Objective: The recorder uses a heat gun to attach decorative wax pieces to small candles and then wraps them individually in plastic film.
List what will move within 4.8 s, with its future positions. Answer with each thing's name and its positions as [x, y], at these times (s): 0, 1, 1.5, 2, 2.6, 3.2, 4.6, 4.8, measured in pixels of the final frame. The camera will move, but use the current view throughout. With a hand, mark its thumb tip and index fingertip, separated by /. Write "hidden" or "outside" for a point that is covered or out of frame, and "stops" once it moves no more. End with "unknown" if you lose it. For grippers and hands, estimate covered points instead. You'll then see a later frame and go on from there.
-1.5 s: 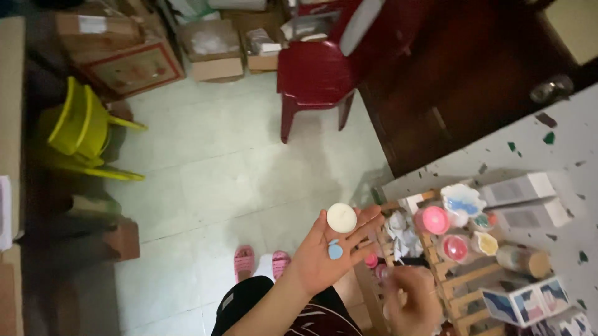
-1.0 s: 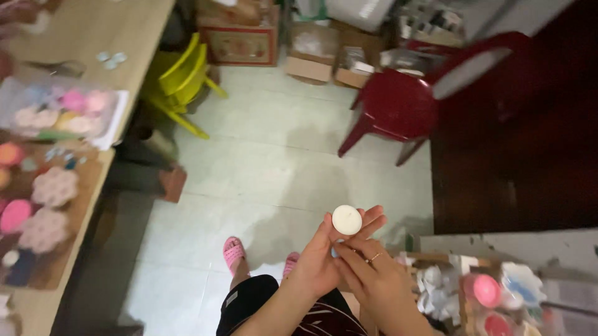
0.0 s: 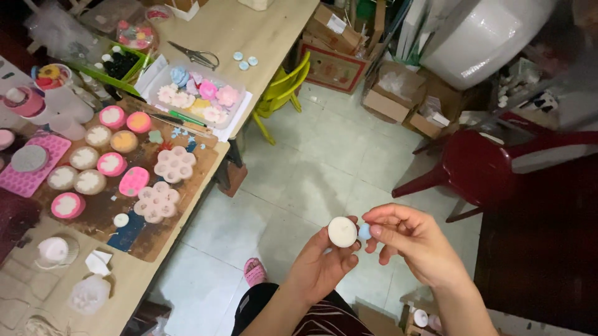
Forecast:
white tealight candle: [342, 231] [337, 221] [342, 223] [338, 211] [346, 211] [302, 203] [207, 48] [203, 40]
large blue wax shell: [364, 231] [343, 225] [348, 224] [345, 214] [351, 216] [309, 207] [217, 56] [214, 48]
tiny blue wax piece: hidden hidden hidden [330, 234] [332, 248] [291, 250] hidden hidden
left hand: [324, 227]/[353, 222] [323, 226]/[343, 207] [327, 229]/[345, 208] [320, 219]/[342, 199] [329, 218]/[349, 201] [287, 212]/[310, 192] [193, 61]/[216, 52] [194, 51]/[212, 45]
right hand: [376, 228]/[367, 221] [350, 227]/[347, 215] [349, 227]/[350, 211] [333, 245]/[339, 229] [338, 260]/[337, 242] [299, 258]/[302, 250] [230, 116]/[230, 96] [230, 110]/[230, 93]

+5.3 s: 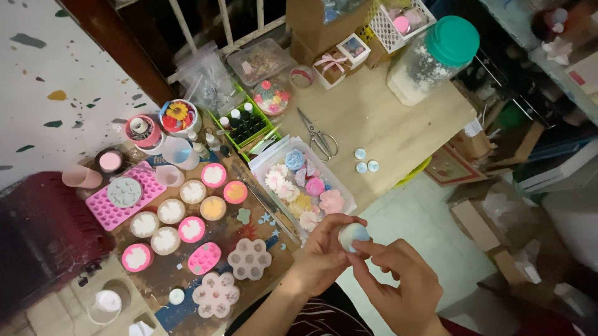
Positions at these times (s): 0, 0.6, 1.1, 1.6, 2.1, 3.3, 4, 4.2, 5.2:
white tealight candle: [353, 237] [346, 241] [345, 244] [347, 247] [388, 189] [366, 175] stops
large blue wax shell: [361, 235] [353, 241] [353, 243] [353, 247] [391, 190] hidden hidden hidden hidden
left hand: [346, 256]/[352, 220] [340, 261]/[343, 224] [337, 261]/[341, 228] [334, 258]/[348, 225] [335, 230]/[342, 211] [115, 307]/[134, 303] outside outside [192, 288]/[207, 287]
right hand: [354, 256]/[367, 251] [345, 275]/[348, 256] [345, 278]/[345, 257] [352, 272]/[371, 243] [379, 201]/[413, 171] [324, 218]/[321, 217] [275, 233]/[276, 225] [269, 228]/[273, 222] [266, 230]/[268, 221]

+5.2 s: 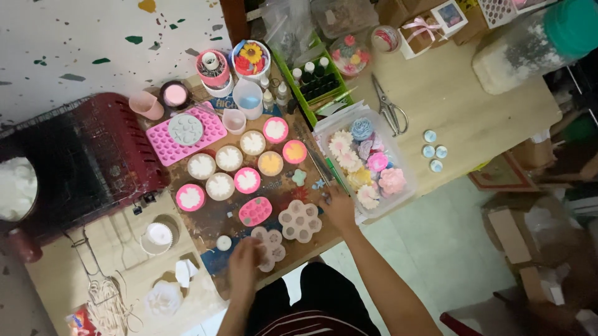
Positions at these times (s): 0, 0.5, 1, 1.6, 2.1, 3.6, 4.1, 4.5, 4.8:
white tealight candle: [223, 243] [223, 243] [223, 243] [223, 243] [223, 243] hidden [334, 323] outside outside
blue wax heart: hidden [297, 234] [301, 226] [300, 221] [340, 209] [150, 287] hidden hidden hidden
left hand: [249, 241]/[260, 242] [292, 224]/[305, 221] [268, 212]/[307, 209] [265, 209]/[307, 201] [291, 193]/[346, 184] [127, 278]/[156, 261] unknown
right hand: [321, 199]/[325, 190] [321, 220]/[323, 214] [316, 194]/[314, 186] [319, 189]/[320, 184] [324, 256]/[341, 237] [217, 266]/[220, 243] outside/[359, 329] outside outside

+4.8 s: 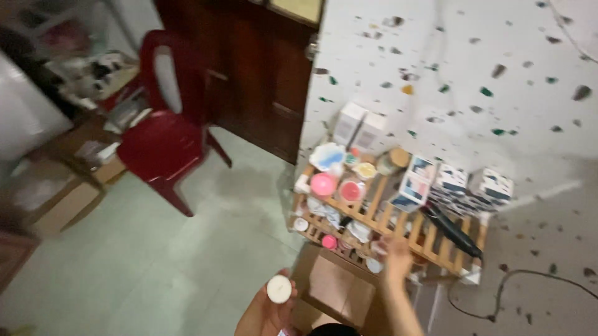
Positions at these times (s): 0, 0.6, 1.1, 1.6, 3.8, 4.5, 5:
white tealight candle: [278, 288] [302, 260] [306, 253] [309, 249] stops
black heat gun with red nozzle: [452, 231] [432, 228] [462, 247] hidden hidden [374, 216] [373, 209]
left hand: [265, 285]/[285, 275] [280, 255]/[306, 248] [288, 254]/[306, 241] [293, 257]/[303, 235] stops
right hand: [388, 241]/[385, 240] [464, 231]/[455, 221] [516, 223]/[537, 226] unknown

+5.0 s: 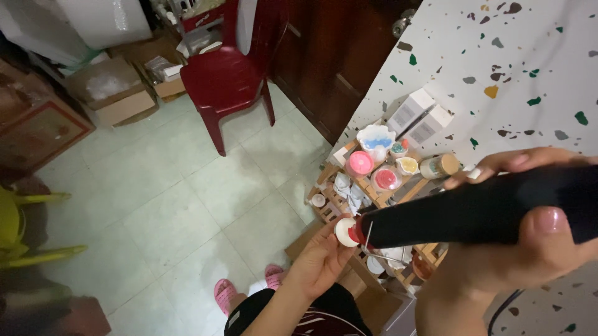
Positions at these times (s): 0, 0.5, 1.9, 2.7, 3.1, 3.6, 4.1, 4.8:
blue wax heart: hidden hidden hidden hidden hidden hidden [359, 250] [372, 246]
black heat gun with red nozzle: [486, 211] [487, 208] [495, 207] [496, 205] [500, 221] [453, 257] [476, 258] [476, 258]
left hand: [333, 233]/[348, 216] [329, 233]/[345, 217] [329, 234]/[345, 217] [327, 233]/[346, 217] [326, 234]/[347, 220] [326, 228]/[360, 232] [329, 225]/[365, 232] [320, 225]/[354, 220]
right hand: [535, 215]/[530, 181] [542, 210]/[522, 180] [541, 208]/[548, 173] [559, 208]/[538, 176] [555, 235]/[568, 230] [479, 277]/[463, 267] [435, 255]/[440, 257] [367, 250]/[394, 269]

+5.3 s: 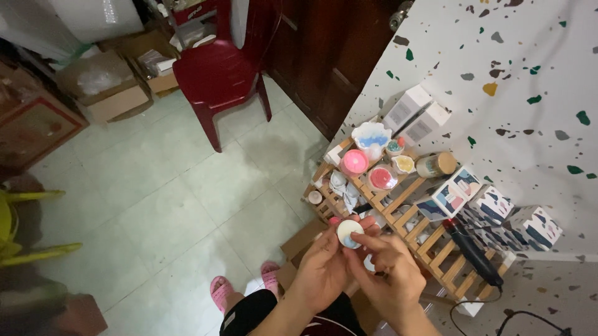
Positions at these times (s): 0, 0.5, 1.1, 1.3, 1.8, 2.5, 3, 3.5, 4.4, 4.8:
white tealight candle: [350, 233] [352, 237] [350, 234] [337, 226] [336, 229] [345, 241] [347, 241] [350, 242] stops
blue wax heart: [349, 241] [348, 243] [345, 240] [333, 230] [330, 233] [341, 245] [342, 244] [345, 247] stops
left hand: [331, 232]/[356, 218] [333, 236]/[356, 221] [331, 233]/[354, 221] [320, 221]/[353, 214] [316, 220]/[352, 216] [322, 229]/[358, 230] [325, 229]/[359, 231] [327, 232]/[357, 231] [328, 236]/[348, 230] [329, 236]/[346, 233]
right hand: [347, 248]/[380, 264] [351, 254]/[376, 271] [350, 253]/[370, 265] [365, 257]/[389, 272] [337, 243]/[361, 252] [359, 245]/[395, 249] [370, 245]/[397, 247] [365, 245]/[390, 253] [362, 240]/[382, 233] [361, 239]/[381, 233]

